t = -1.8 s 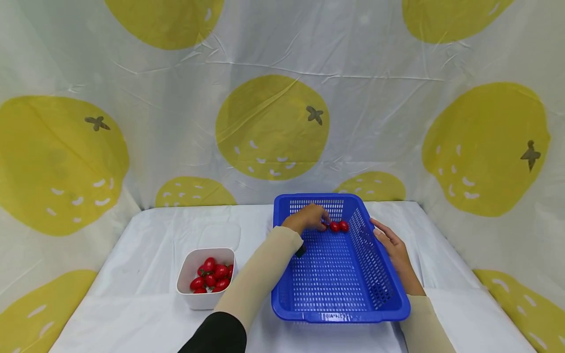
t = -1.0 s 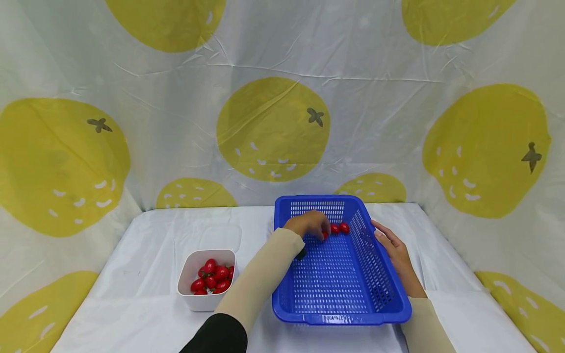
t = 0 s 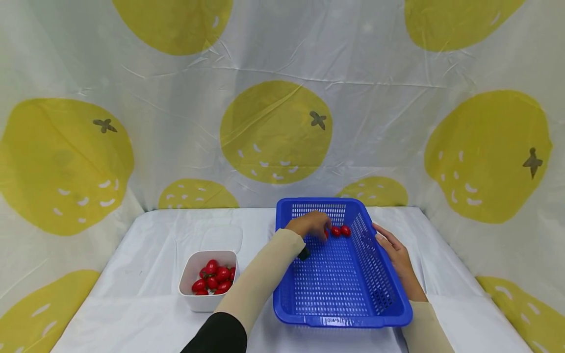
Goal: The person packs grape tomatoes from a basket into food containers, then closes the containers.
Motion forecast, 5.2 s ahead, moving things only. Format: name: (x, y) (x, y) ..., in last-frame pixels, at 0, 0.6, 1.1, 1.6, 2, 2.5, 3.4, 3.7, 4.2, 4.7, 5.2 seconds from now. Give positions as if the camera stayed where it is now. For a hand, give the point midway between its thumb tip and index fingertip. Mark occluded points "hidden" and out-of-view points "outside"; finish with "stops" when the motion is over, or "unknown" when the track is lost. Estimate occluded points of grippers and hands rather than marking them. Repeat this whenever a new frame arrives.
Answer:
red grape tomato: (325, 234) (329, 227) (322, 218) (304, 209) (281, 219) (249, 231) (221, 262) (220, 267) (216, 271) hidden hidden
left hand: (334, 237) (336, 232) (330, 223) (316, 214) (293, 225) (259, 236) (230, 268) (230, 274) (231, 276) (232, 274) (237, 258)

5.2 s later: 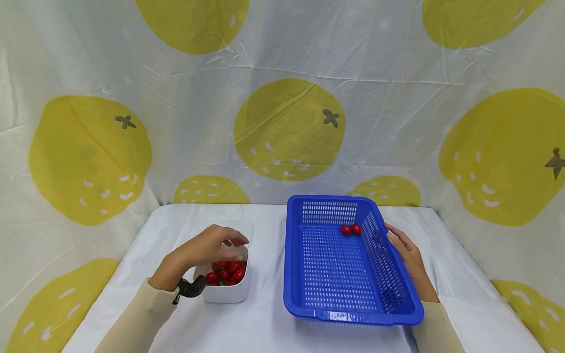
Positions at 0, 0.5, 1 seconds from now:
left hand: (249, 252) (263, 229) (294, 208)

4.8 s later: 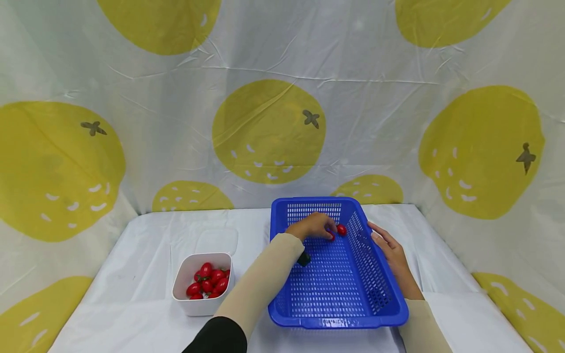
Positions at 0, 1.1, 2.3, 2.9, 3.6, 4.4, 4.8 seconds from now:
red grape tomato: (332, 233) (329, 238) (333, 230) (324, 230) (301, 229) (255, 241) (234, 252)
left hand: (340, 237) (337, 243) (342, 233) (333, 234) (311, 232) (265, 246) (244, 256)

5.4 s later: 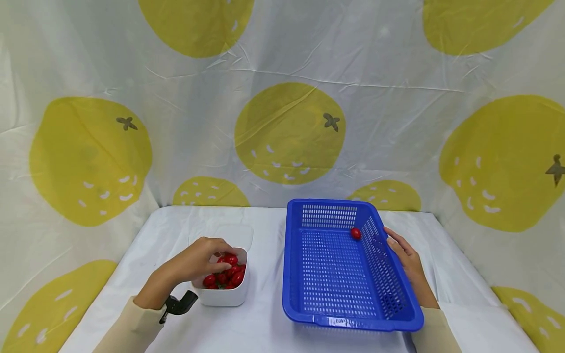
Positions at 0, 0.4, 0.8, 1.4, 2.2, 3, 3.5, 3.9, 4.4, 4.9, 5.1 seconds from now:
red grape tomato: (230, 260) (223, 267) (221, 269) hidden hidden hidden hidden hidden hidden hidden hidden
left hand: (238, 265) (237, 270) (237, 273) (237, 272) (246, 259) (291, 233) (321, 220) (343, 211) (358, 204) (363, 206) (366, 211)

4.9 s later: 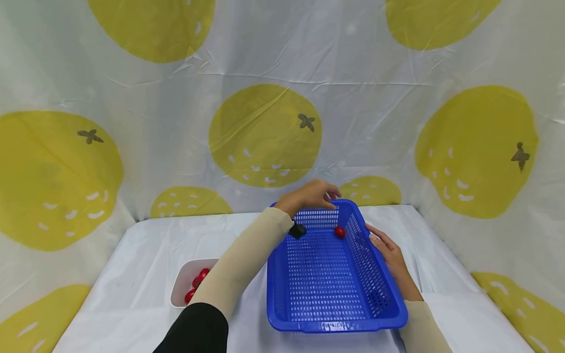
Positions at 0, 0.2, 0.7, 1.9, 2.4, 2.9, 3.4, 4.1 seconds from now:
left hand: (344, 204) (347, 210) (353, 221) (348, 235) (349, 242) (349, 244) (348, 244) (346, 235)

